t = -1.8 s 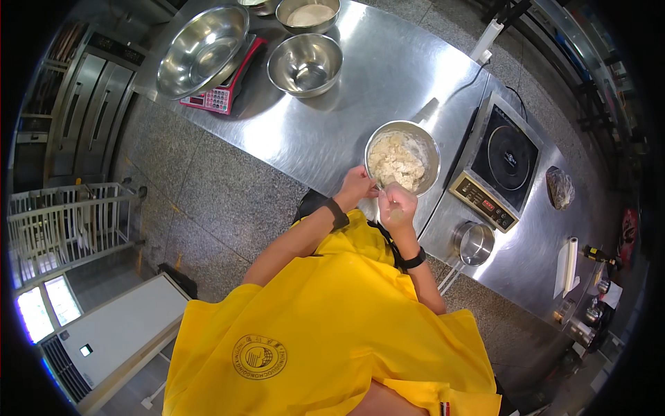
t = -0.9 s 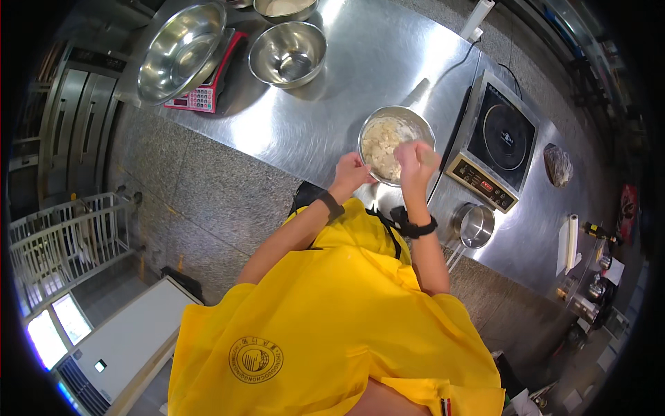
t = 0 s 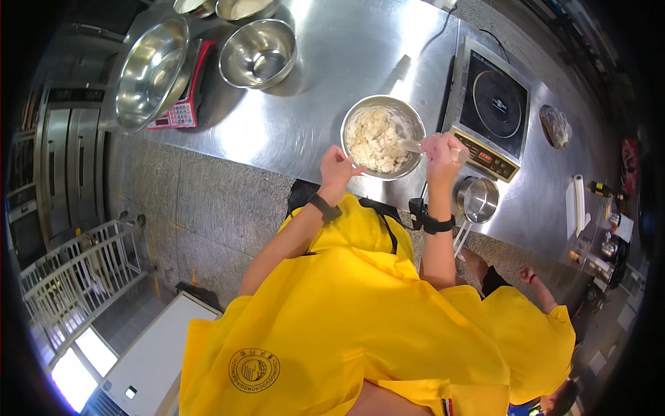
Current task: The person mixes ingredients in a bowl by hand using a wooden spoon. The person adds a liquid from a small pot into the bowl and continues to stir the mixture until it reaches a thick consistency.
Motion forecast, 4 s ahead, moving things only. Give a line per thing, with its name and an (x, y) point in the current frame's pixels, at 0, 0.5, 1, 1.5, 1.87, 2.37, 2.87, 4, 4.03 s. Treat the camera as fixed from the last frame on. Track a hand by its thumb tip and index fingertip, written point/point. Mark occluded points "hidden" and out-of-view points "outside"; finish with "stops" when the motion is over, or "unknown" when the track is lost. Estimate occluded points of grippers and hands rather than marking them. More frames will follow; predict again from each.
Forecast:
translucent mixing spatula: (426, 149) (410, 136) (428, 138) (434, 133) (428, 144) (427, 141) (420, 127) (421, 134) (420, 133)
right hand: (438, 135)/(435, 151) (405, 128)/(402, 142) (443, 118)/(440, 129) (450, 113)/(449, 123) (455, 132)/(455, 144) (446, 124)/(445, 140) (431, 109)/(425, 118) (435, 117)/(433, 131) (433, 117)/(429, 129)

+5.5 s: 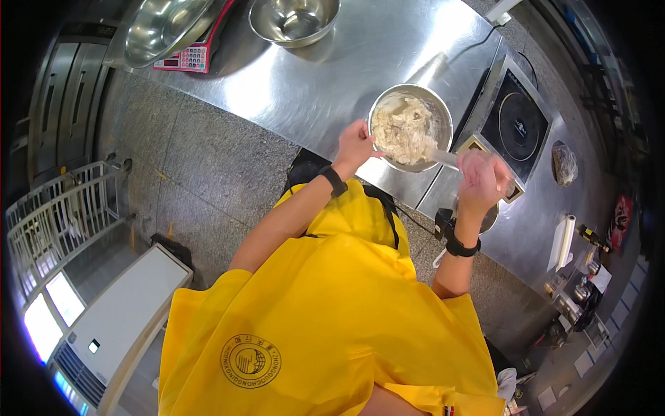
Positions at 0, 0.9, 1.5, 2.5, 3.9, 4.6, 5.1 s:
steel mixing bowl with dough: (409, 128) (408, 122) (409, 124) (421, 135) (416, 120) (415, 126) (415, 120)
translucent mixing spatula: (454, 160) (408, 168) (431, 177) (420, 171) (452, 141) (438, 168) (434, 170)
left hand: (376, 137)/(370, 137) (376, 137)/(372, 136) (375, 138)/(376, 136) (388, 148)/(385, 146) (383, 134)/(378, 132) (380, 137)/(380, 132) (378, 133)/(375, 130)
right hand: (481, 159)/(483, 178) (400, 172)/(405, 184) (438, 192)/(442, 186) (422, 191)/(426, 200) (467, 167)/(465, 143) (443, 196)/(445, 172) (436, 194)/(442, 174)

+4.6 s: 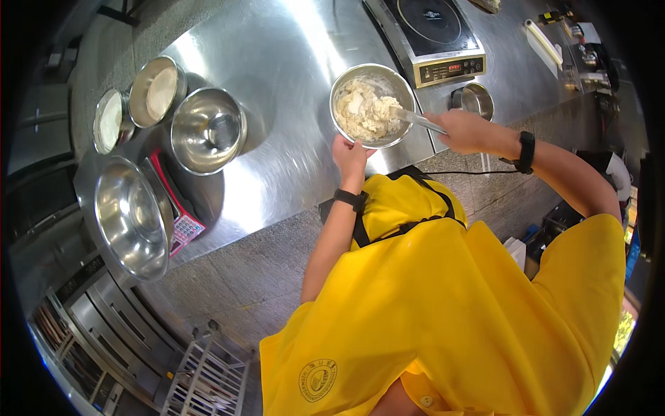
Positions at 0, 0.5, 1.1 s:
translucent mixing spatula: (420, 121) (419, 126) (417, 104)
left hand: (360, 140)/(357, 138) (358, 143)/(354, 142) (425, 117)/(419, 107)
right hand: (444, 135)/(427, 116) (438, 141)/(427, 121) (436, 85)/(429, 94)

